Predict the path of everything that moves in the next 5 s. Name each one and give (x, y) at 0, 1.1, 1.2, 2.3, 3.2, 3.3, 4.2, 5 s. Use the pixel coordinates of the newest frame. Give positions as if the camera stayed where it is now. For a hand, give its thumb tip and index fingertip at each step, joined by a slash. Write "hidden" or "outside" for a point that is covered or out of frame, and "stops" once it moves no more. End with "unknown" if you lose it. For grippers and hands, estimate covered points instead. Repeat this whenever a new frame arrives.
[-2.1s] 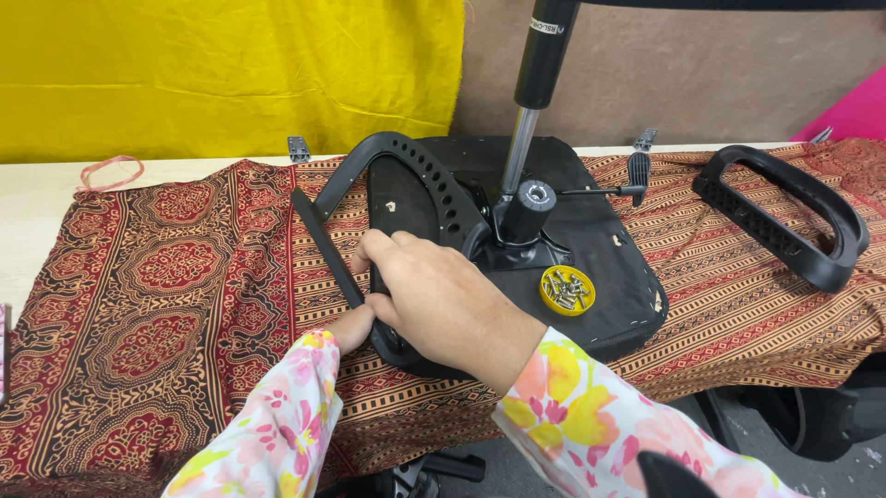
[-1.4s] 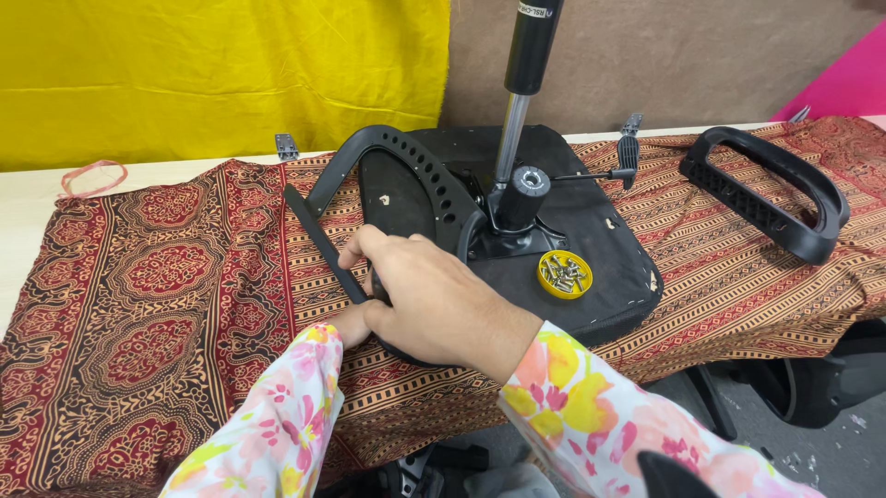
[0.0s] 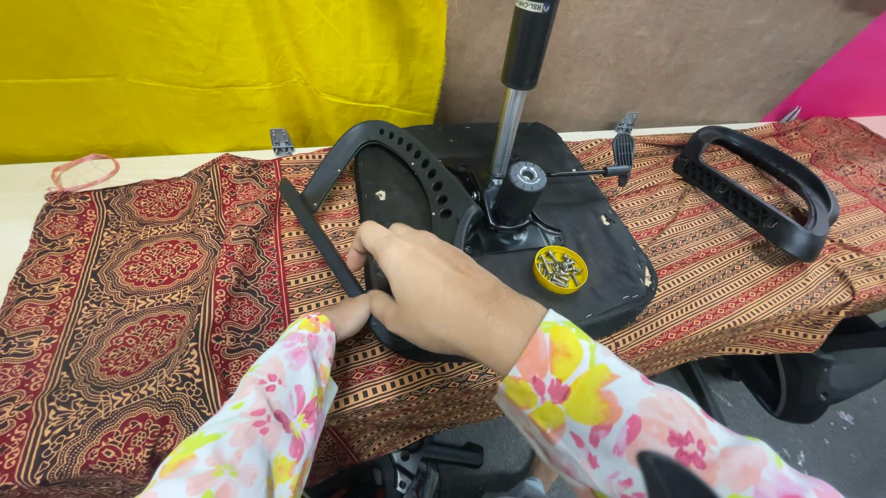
black-handled screwdriver: (375, 277) (391, 279) (386, 272) (404, 254) (387, 277) (387, 269) (393, 262) (385, 259)
left hand: (393, 293)/(405, 302) (390, 291)/(401, 299) (393, 289)/(402, 305) (394, 284)/(402, 299) (405, 308)/(407, 315) (404, 308)/(406, 313) (388, 322)/(398, 305) (394, 315)/(389, 305)
right hand: (365, 293)/(355, 259) (367, 267)/(374, 238) (367, 277)/(361, 241) (392, 247)/(390, 222) (358, 257)/(377, 228) (365, 269)/(363, 240) (386, 268)/(363, 220) (376, 269)/(344, 225)

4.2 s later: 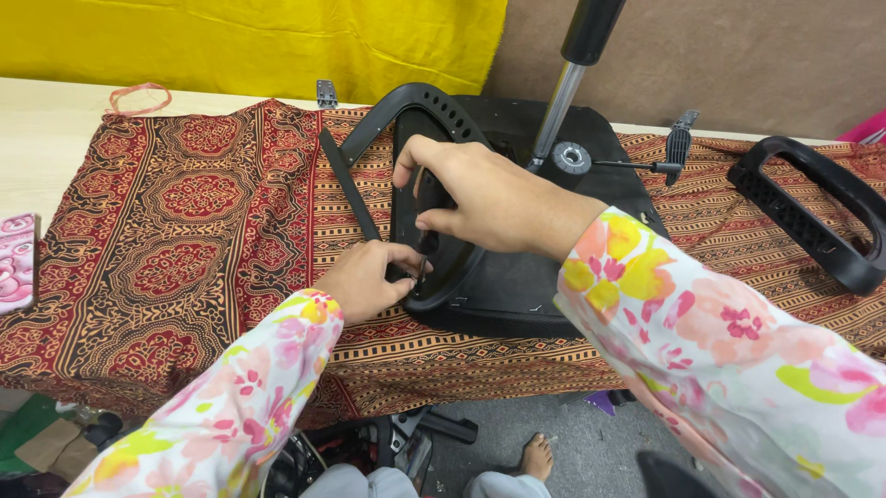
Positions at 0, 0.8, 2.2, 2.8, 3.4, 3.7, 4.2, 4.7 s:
black-handled screwdriver: (429, 221) (420, 220) (403, 228) (410, 225) (416, 223) (416, 217) (425, 217) (417, 227)
left hand: (411, 284)/(423, 270) (418, 279)/(414, 269) (417, 275)/(414, 264) (428, 279)/(401, 259) (417, 273)/(412, 263) (424, 277)/(406, 262) (430, 277)/(405, 260) (420, 278)/(403, 266)
right hand: (422, 226)/(406, 175) (412, 226)/(387, 177) (377, 244)/(347, 200) (385, 237)/(369, 196) (389, 209)/(376, 185) (398, 198)/(386, 170) (399, 194)/(400, 159) (388, 207)/(376, 184)

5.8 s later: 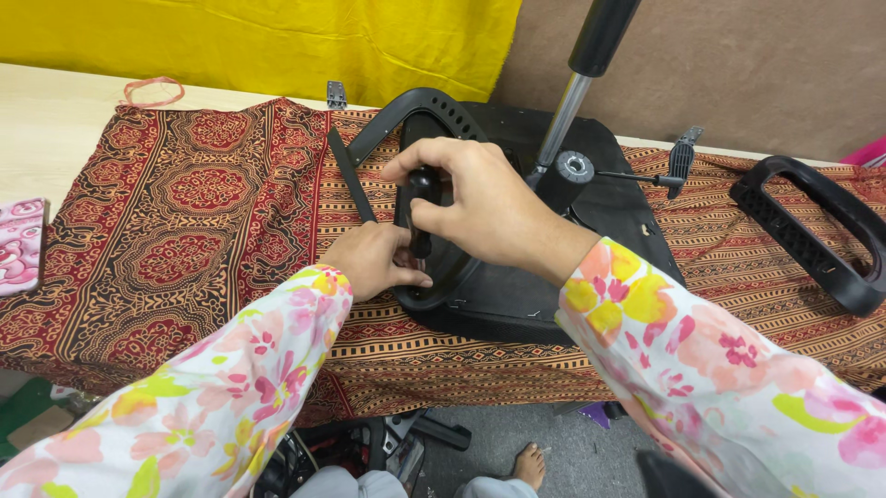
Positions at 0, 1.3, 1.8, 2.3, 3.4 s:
left hand: (421, 285)/(406, 268) (422, 272)/(407, 273) (435, 285)/(407, 270) (429, 280)/(428, 267) (419, 275)/(424, 265)
right hand: (414, 206)/(388, 171) (404, 199)/(387, 162) (399, 204)/(389, 167) (420, 216)/(408, 158) (431, 204)/(419, 160)

